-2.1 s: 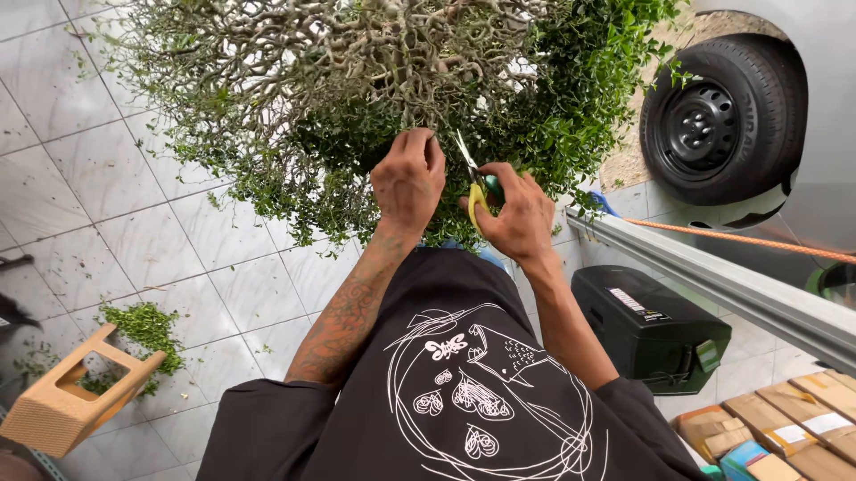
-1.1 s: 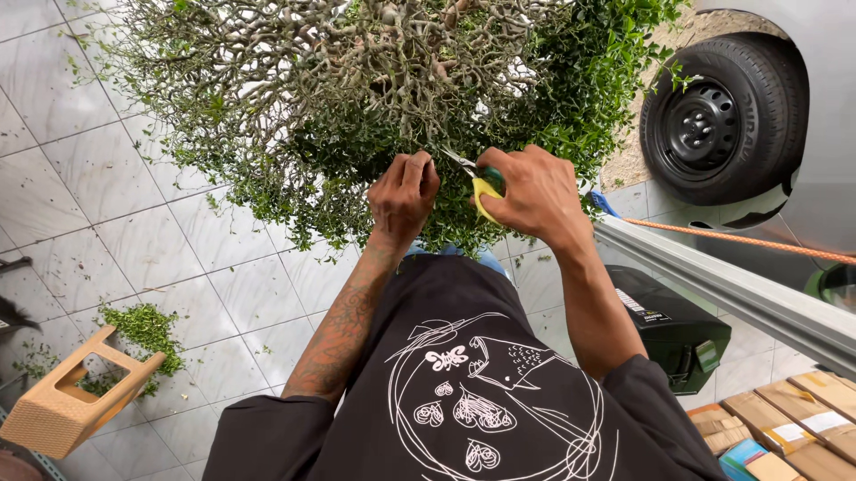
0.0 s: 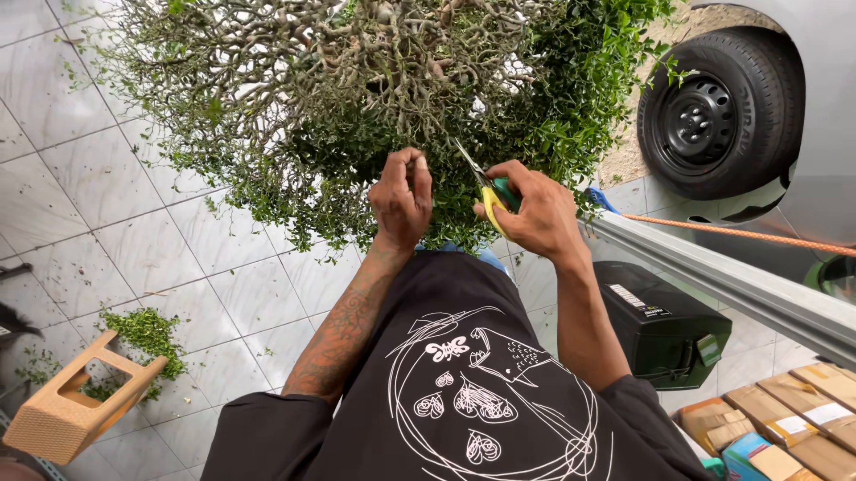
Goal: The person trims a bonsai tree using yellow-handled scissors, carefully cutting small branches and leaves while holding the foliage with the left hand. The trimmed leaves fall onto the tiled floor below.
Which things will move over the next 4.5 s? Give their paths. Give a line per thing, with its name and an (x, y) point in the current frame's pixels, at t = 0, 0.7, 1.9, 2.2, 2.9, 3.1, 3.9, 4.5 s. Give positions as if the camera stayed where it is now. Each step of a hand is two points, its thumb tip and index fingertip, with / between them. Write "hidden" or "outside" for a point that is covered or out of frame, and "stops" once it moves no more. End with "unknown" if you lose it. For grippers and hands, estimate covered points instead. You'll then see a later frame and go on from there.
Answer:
yellow and green handled scissors: (487, 186) (485, 196) (493, 203) (494, 203) (477, 206) (474, 204) (480, 213) (480, 212)
left hand: (416, 160)/(421, 159) (419, 153)/(423, 147) (425, 150)/(438, 145) (430, 150)/(442, 142) (437, 157)/(439, 154) (436, 159)/(439, 155) (442, 154)/(432, 145) (428, 153)/(432, 155)
right hand: (490, 206)/(488, 175) (483, 215)/(486, 184) (488, 221)/(492, 189) (490, 224)/(493, 193) (488, 199)/(464, 202) (483, 196)/(462, 198) (493, 220)/(462, 211) (490, 216)/(464, 209)

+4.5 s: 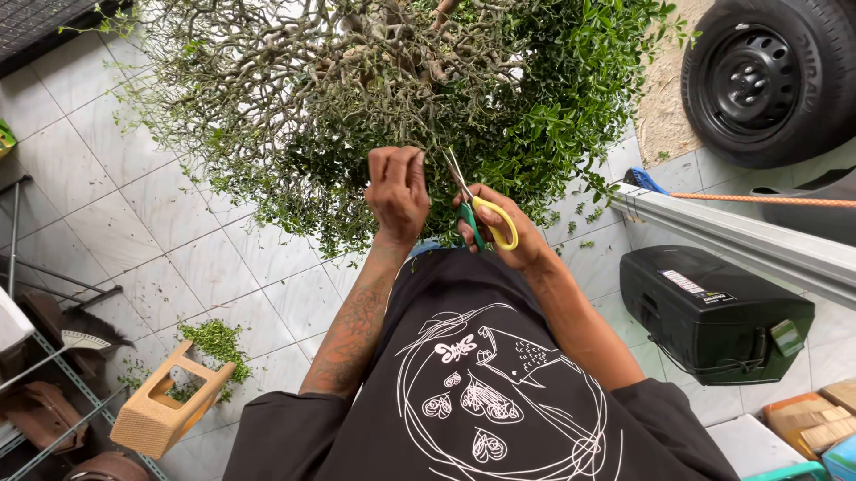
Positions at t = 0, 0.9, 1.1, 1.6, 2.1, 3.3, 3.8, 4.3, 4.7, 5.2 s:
yellow and green handled scissors: (471, 204) (460, 200) (457, 196) (458, 191) (462, 195) (463, 191) (472, 199) (473, 198) (473, 200) (461, 197)
right hand: (479, 208)/(457, 203) (450, 216)/(460, 187) (457, 216)/(458, 183) (463, 207)/(461, 179) (462, 216)/(464, 183) (463, 209)/(463, 180) (473, 217)/(473, 189) (475, 220)/(474, 188) (476, 221)/(476, 191) (461, 216)/(460, 186)

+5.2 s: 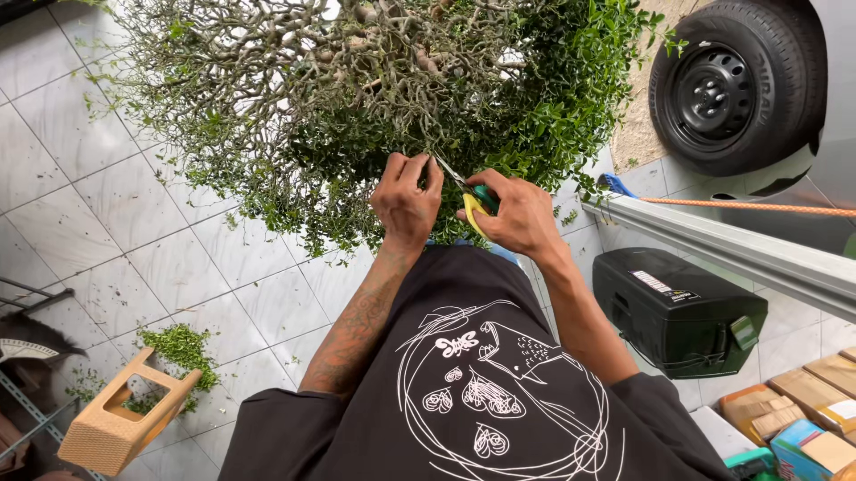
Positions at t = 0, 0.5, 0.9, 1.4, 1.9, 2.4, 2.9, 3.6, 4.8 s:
yellow and green handled scissors: (468, 192) (480, 207) (472, 201) (459, 196) (468, 207) stops
left hand: (430, 157)/(427, 161) (426, 162)/(416, 158) (422, 156)/(420, 154) (423, 158)/(424, 158) (419, 152)/(419, 142) (416, 161)/(418, 168) (421, 146)/(423, 135) (416, 150)/(424, 152) (429, 144)/(427, 135)
right hand: (468, 211)/(467, 182) (474, 224)/(474, 199) (462, 215)/(465, 192) (449, 211)/(452, 191) (464, 225)/(464, 204) stops

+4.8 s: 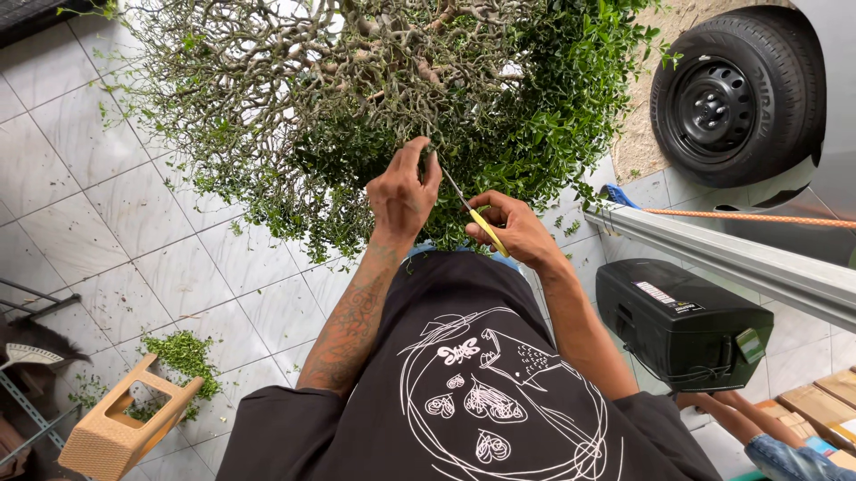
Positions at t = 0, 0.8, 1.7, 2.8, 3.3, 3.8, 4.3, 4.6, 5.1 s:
yellow and green handled scissors: (472, 211) (481, 209) (462, 208) (460, 202) (452, 217) (450, 227) (469, 225) (471, 224) (456, 213)
left hand: (430, 151)/(428, 142) (422, 154)/(430, 152) (403, 168)/(405, 161) (413, 165)/(414, 164) (407, 173)/(408, 176) (411, 183)/(409, 183) (412, 168)/(416, 164) (409, 166)/(412, 168) (415, 171)/(411, 172)
right hand: (466, 228)/(467, 209) (475, 226)/(474, 206) (462, 227)/(466, 191) (447, 214)/(463, 186) (445, 227)/(441, 215) (444, 238)/(440, 228) (465, 233)/(459, 225) (466, 233)/(458, 225) (444, 224)/(457, 199)

